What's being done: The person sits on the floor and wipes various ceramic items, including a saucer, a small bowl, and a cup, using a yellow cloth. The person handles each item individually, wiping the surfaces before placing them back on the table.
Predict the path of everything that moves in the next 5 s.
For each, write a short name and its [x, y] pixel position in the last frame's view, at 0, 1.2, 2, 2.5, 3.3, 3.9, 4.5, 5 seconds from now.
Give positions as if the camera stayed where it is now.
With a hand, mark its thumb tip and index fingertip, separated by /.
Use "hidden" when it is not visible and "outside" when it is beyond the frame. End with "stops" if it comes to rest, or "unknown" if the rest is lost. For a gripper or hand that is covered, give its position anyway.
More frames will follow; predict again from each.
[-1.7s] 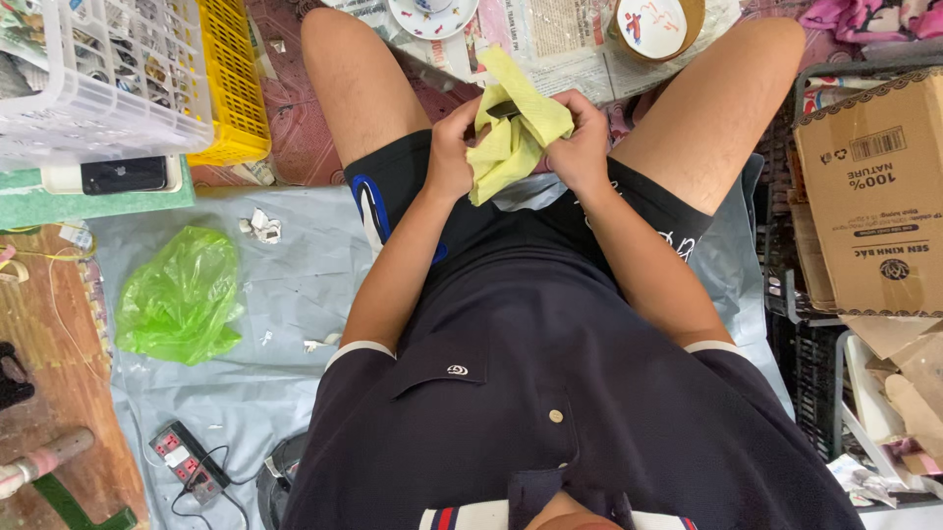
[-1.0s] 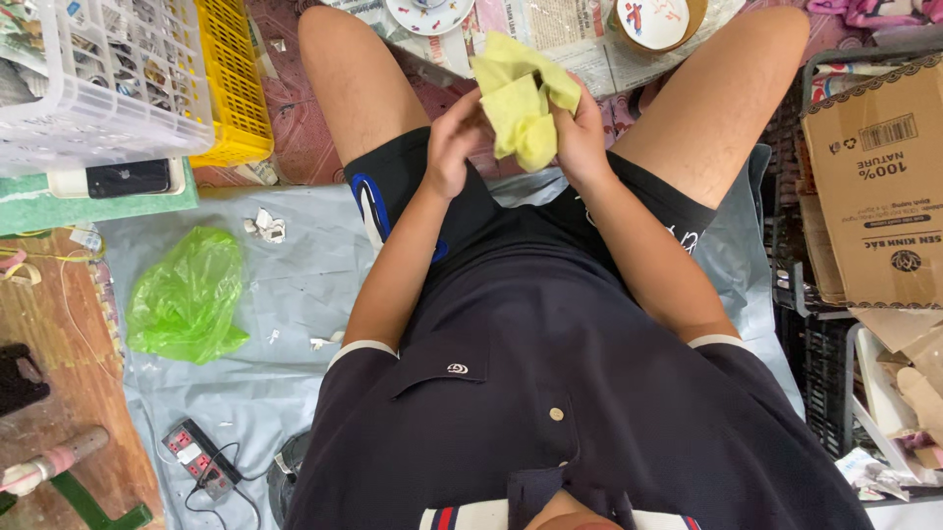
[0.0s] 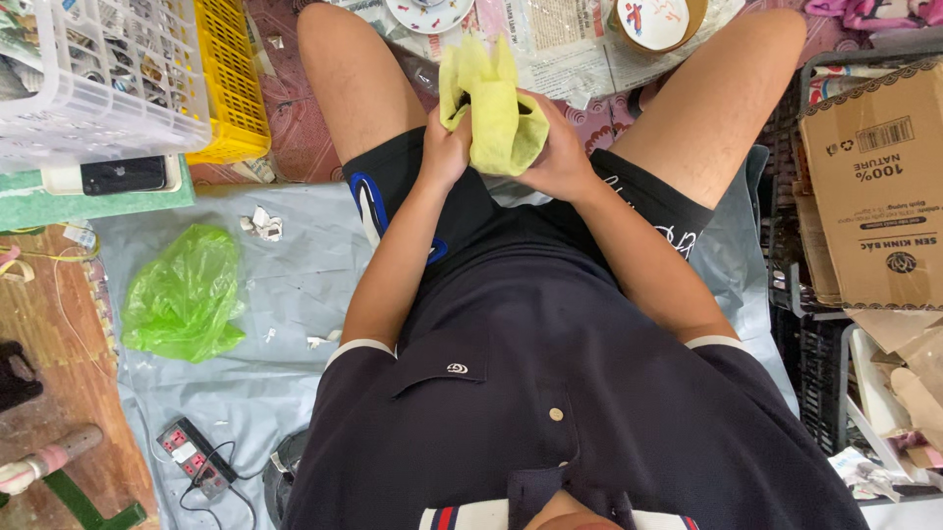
yellow cloth: [491, 110] [503, 131] [487, 121] [490, 110] [500, 123] [503, 126] stops
glossy black ceramic dish: hidden [528, 123] [499, 96] [513, 106] [534, 120] [526, 112] [505, 116] [527, 114]
left hand: [475, 106]/[482, 94] [494, 131]/[506, 115] [476, 116]/[491, 103] [495, 118]/[480, 84] [477, 115]/[479, 92] [488, 116]/[487, 100] [481, 128]/[479, 106] [487, 114]/[479, 104]
right hand: [495, 168]/[510, 90] [499, 179]/[517, 104] [506, 153]/[524, 134] [506, 155]/[500, 135] [531, 117]/[526, 96] [544, 114]/[537, 90] [545, 133]/[532, 102] [539, 118]/[535, 105]

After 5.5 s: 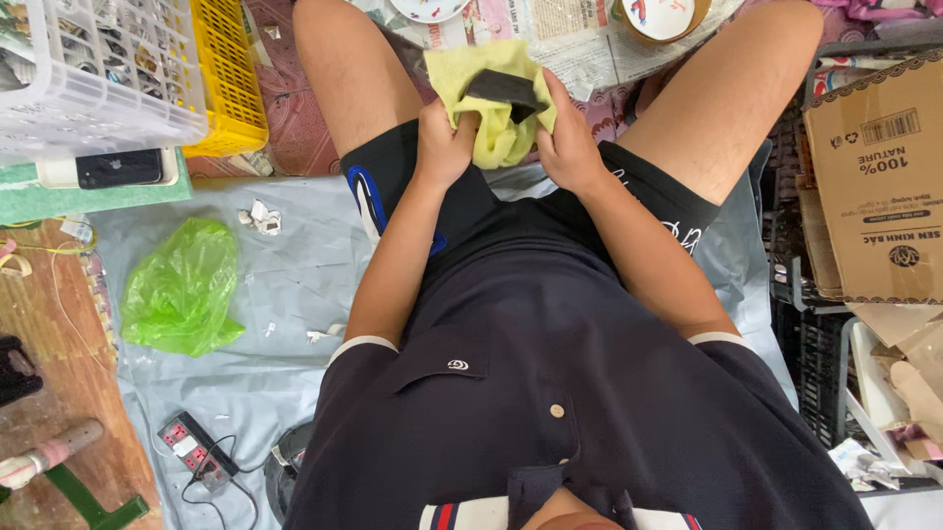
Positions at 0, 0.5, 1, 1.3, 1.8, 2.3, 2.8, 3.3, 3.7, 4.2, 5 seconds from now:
yellow cloth: [492, 115] [496, 99] [498, 137] [535, 163] [546, 156] [523, 189] [529, 187] [534, 177] [532, 161] [542, 140] [482, 132]
glossy black ceramic dish: [502, 93] [501, 131] [529, 97] [550, 132] [527, 34] outside outside hidden hidden hidden outside
small clear stemmed glass: hidden hidden hidden hidden [593, 8] [593, 8] [593, 8] [593, 8] [593, 8] [500, 33] hidden
left hand: [475, 105]/[480, 98] [503, 128]/[487, 98] [486, 119]/[483, 98] [503, 114]/[494, 73] [518, 10]/outside outside outside [604, 12]/outside outside [497, 11]/outside [458, 92]/[463, 70]
right hand: [545, 122]/[541, 65] [525, 126]/[526, 99] [563, 106]/[558, 81] [583, 113]/[569, 102] [611, 127]/[600, 110] [587, 166]/[575, 154] [577, 168]/[563, 162] [579, 165]/[567, 161] [581, 150]/[567, 146] [593, 122]/[581, 104] [508, 102]/[504, 92]

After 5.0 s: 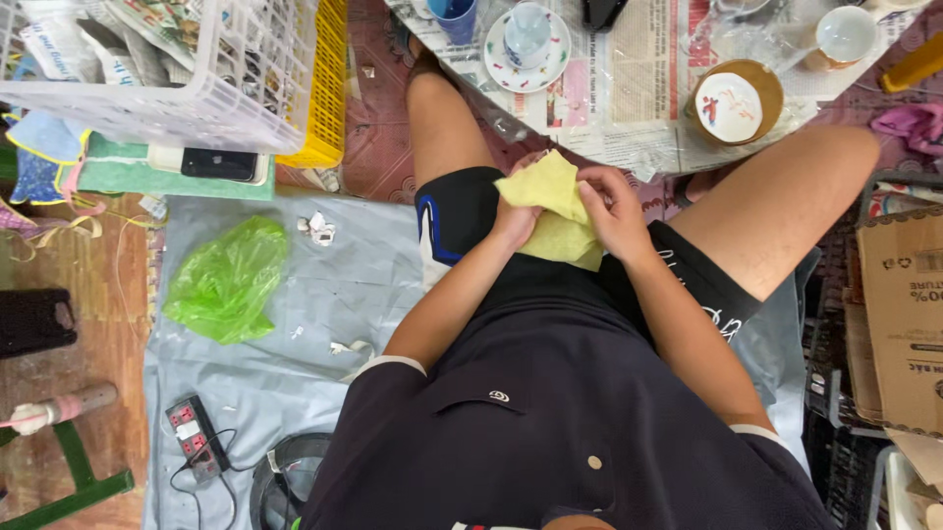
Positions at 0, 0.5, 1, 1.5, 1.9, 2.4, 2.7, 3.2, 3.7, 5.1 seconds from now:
yellow cloth: [551, 206] [570, 208] [563, 217] [565, 221] [565, 220] [558, 229] [558, 228] [562, 224] stops
left hand: [535, 168]/[541, 150] [552, 211]/[553, 180] [528, 187]/[556, 198] [542, 209]/[556, 209] [535, 200]/[553, 203] [534, 193]/[556, 214] [534, 199]/[553, 215] [534, 202]/[556, 211] [543, 223]/[553, 210] [542, 213]/[549, 203]
right hand: [583, 187]/[580, 178] [611, 175]/[606, 179] [590, 193]/[592, 185] [587, 190]/[589, 188] [590, 186]/[590, 185] [575, 199]/[578, 195] [577, 197]/[579, 194] [585, 192]/[586, 191] [588, 190]/[589, 190] [577, 198]/[584, 194]

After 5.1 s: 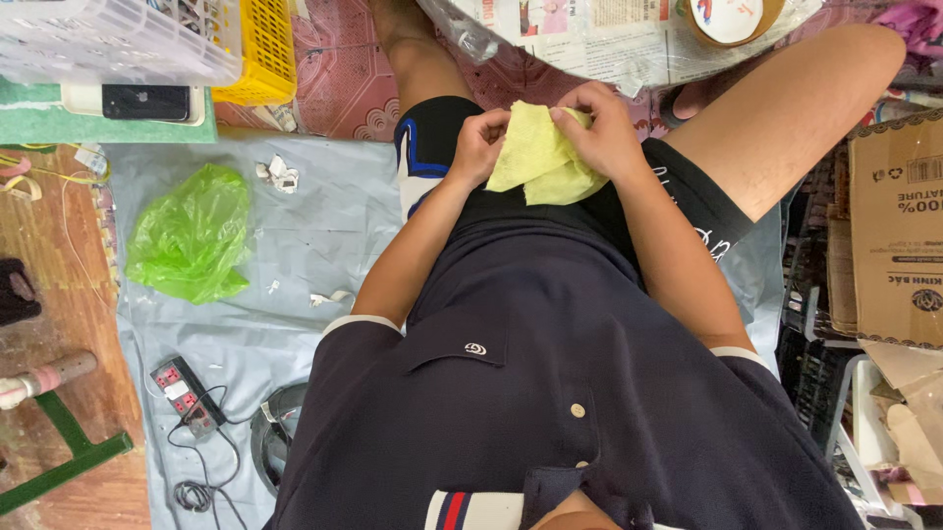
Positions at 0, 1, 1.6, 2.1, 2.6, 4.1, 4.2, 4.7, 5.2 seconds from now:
yellow cloth: [541, 153] [530, 153] [532, 159] [527, 167] [538, 158] [564, 145] [565, 146] [557, 152] [557, 153]
small clear stemmed glass: hidden hidden hidden [511, 127] [510, 123] [530, 128] [530, 130] stops
left hand: [516, 137]/[523, 124] [516, 138]/[517, 114] [523, 148]/[526, 123] [515, 134]/[522, 117] [507, 120]/[516, 103] [519, 129]/[531, 116] [504, 112]/[531, 119] [496, 109]/[514, 147] [503, 117]/[517, 139]
right hand: [553, 115]/[561, 110] [533, 146]/[535, 118] [532, 141]/[539, 119] [523, 149]/[527, 132] [532, 150]/[534, 121] [562, 99]/[565, 96] [562, 99]/[565, 96] [551, 113]/[553, 104] [553, 115]/[554, 105]

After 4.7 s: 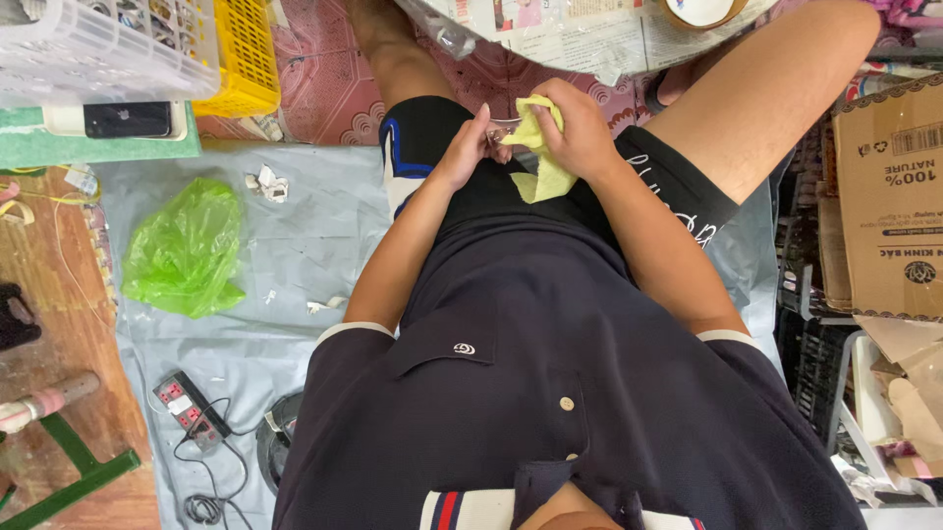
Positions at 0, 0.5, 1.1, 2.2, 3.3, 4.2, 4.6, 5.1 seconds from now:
yellow cloth: [541, 147] [540, 149] [542, 148] [543, 149] [532, 164] [533, 148] [529, 144] [551, 110]
small clear stemmed glass: [507, 134] [508, 131] [509, 130] [511, 130] [493, 148] [493, 126] [508, 110] [490, 102]
left hand: [480, 108]/[500, 145] [487, 116]/[503, 137] [485, 117]/[509, 134] [505, 145]/[513, 120] [491, 120]/[498, 148] [491, 121]/[500, 133] [459, 104]/[485, 110] [453, 103]/[480, 126]
right hand: [532, 109]/[534, 100] [534, 110]/[535, 101] [539, 102]/[542, 97] [539, 104]/[543, 97] [507, 148]/[517, 120] [526, 114]/[537, 87] [526, 126]/[543, 73] [598, 59]/[591, 60]

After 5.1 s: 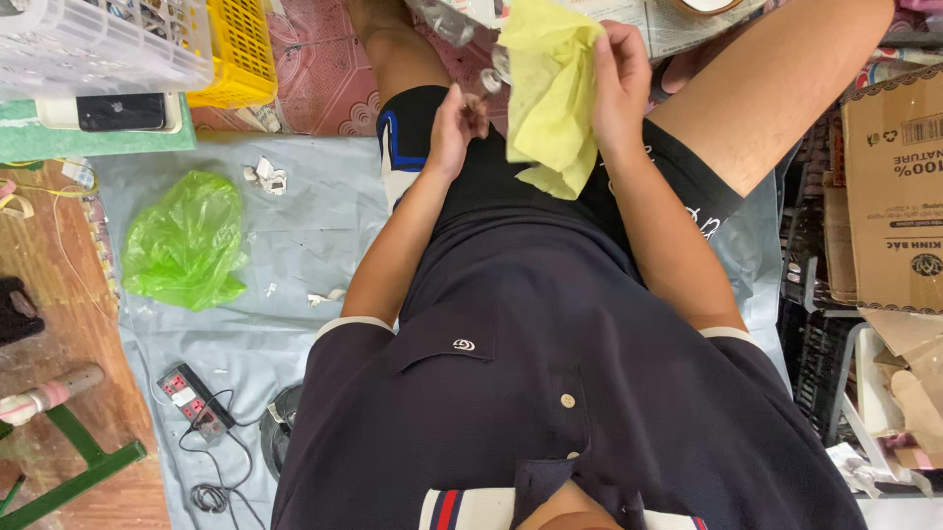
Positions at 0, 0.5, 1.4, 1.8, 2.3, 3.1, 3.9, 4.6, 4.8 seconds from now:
yellow cloth: [553, 94] [542, 119] [529, 150] [539, 87] [496, 133] [532, 140] [556, 125] stops
small clear stemmed glass: [489, 85] [496, 88] [508, 115] [506, 129] hidden hidden hidden hidden hidden
left hand: [451, 87]/[479, 111] [448, 89]/[486, 86] [459, 110]/[486, 114] [477, 120]/[477, 119] [509, 137]/[494, 99] [537, 141]/[547, 115] [542, 150]/[542, 124] [531, 118]/[529, 132] [535, 129]/[526, 132]
right hand: [602, 40]/[595, 41] [585, 52]/[577, 56] [521, 133]/[522, 110] [609, 45]/[595, 54] [520, 140]/[528, 93] [559, 145]/[558, 113] [579, 88]/[576, 106] [574, 89]/[571, 94] [575, 89]/[572, 95]

